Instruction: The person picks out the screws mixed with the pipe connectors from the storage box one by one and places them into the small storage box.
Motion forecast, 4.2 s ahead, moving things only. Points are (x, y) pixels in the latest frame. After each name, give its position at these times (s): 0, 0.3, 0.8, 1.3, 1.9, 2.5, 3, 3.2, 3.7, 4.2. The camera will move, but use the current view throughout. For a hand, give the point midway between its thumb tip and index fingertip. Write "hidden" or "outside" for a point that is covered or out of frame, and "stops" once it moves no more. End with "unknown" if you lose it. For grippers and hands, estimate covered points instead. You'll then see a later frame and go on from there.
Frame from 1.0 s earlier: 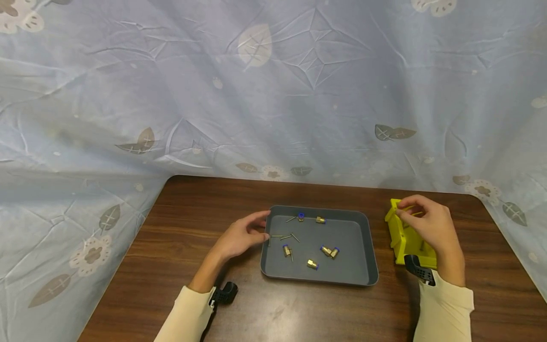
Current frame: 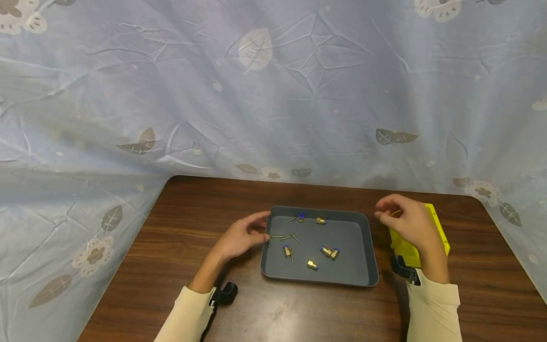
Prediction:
right hand: (364, 209) (359, 210) (351, 213) (346, 215) (336, 217) (325, 218) (315, 220) (312, 221) (299, 222) (289, 225)

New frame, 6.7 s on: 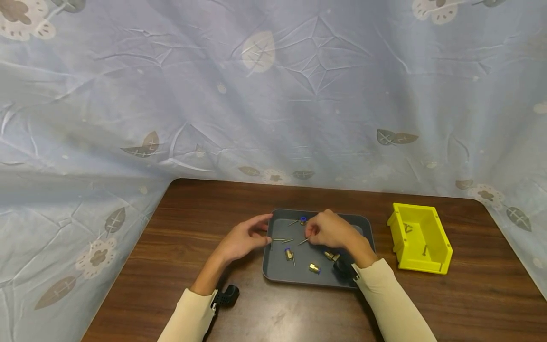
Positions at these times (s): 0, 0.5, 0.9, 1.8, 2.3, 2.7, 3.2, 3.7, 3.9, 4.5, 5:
thin metal screw: (304, 241) (308, 238) (313, 236) (329, 229) (333, 227) (346, 224) (359, 219) (374, 217) (379, 218) (393, 218) (403, 220)
right hand: (300, 236) (304, 234) (308, 231) (325, 227) (329, 226) (342, 223) (355, 220) (368, 218) (373, 218) (387, 218) (396, 219)

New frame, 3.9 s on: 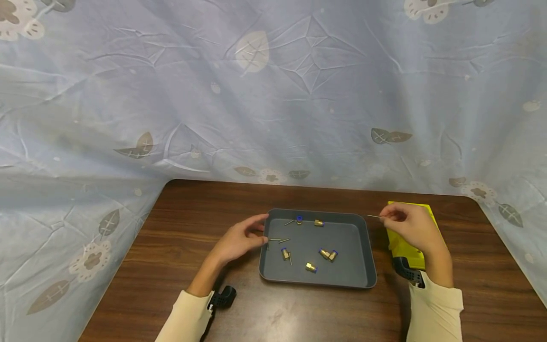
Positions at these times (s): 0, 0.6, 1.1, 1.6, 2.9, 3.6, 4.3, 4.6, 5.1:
thin metal screw: (374, 217) (388, 216) (398, 218) (404, 219) hidden hidden hidden hidden hidden
right hand: (369, 216) (382, 216) (391, 217) (396, 217) (401, 216) (401, 216) (382, 212) (372, 212) (356, 214)

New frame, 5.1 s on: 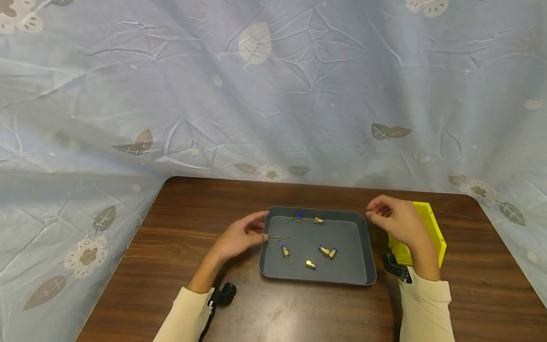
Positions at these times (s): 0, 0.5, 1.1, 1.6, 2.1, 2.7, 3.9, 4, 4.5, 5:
right hand: (356, 211) (345, 214) (336, 215) (327, 216) (316, 218) (301, 217) (280, 231) (280, 231) (281, 236) (283, 236)

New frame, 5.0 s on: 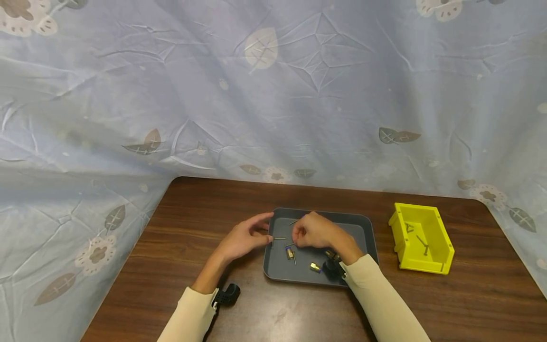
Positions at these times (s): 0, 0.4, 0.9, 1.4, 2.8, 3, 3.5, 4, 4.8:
thin metal screw: (291, 245) (293, 243) (297, 240) (306, 237) (329, 231) (333, 229) (346, 224) (365, 219) (397, 220)
right hand: (288, 238) (290, 238) (295, 234) (303, 235) (326, 228) (330, 227) (342, 223) (361, 220) (390, 218)

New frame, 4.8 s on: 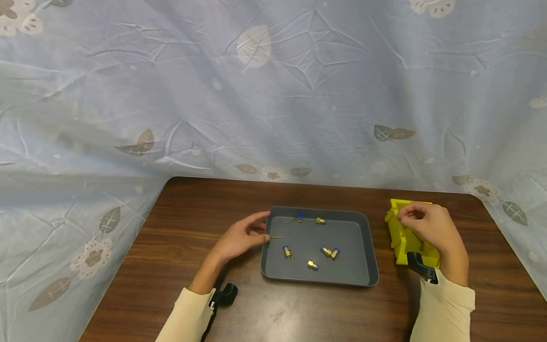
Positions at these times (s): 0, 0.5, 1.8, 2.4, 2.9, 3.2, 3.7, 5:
thin metal screw: (393, 217) (408, 218) hidden hidden hidden hidden hidden (410, 231)
right hand: (386, 215) (400, 216) (398, 209) (371, 207) (355, 210) (347, 212) (336, 216) (308, 225)

